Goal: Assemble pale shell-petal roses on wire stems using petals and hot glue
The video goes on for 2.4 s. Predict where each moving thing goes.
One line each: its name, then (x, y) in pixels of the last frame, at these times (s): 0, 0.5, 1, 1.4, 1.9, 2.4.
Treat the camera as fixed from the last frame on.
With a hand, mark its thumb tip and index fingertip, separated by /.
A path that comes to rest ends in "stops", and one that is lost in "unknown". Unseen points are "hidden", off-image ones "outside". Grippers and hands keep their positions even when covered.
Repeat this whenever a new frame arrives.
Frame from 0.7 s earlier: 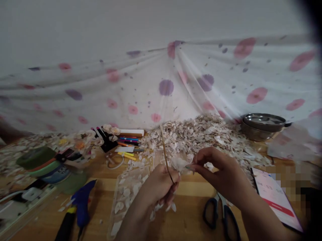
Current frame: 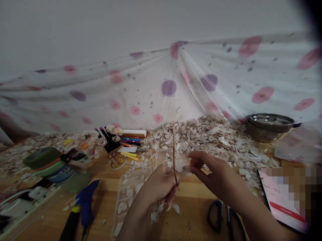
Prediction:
pale shell-petal rose on wire stem: (180, 167) (178, 167) (172, 165) (170, 170) (175, 172) (176, 169)
left hand: (179, 181)/(176, 189) (178, 182)/(174, 192) (171, 175)/(163, 191) (171, 179)/(162, 196) (174, 186)/(163, 205) (177, 181)/(175, 193)
right hand: (193, 165)/(188, 159) (190, 164)/(189, 151) (191, 193)/(185, 191) (188, 196)/(183, 186) (190, 201)/(186, 194) unknown

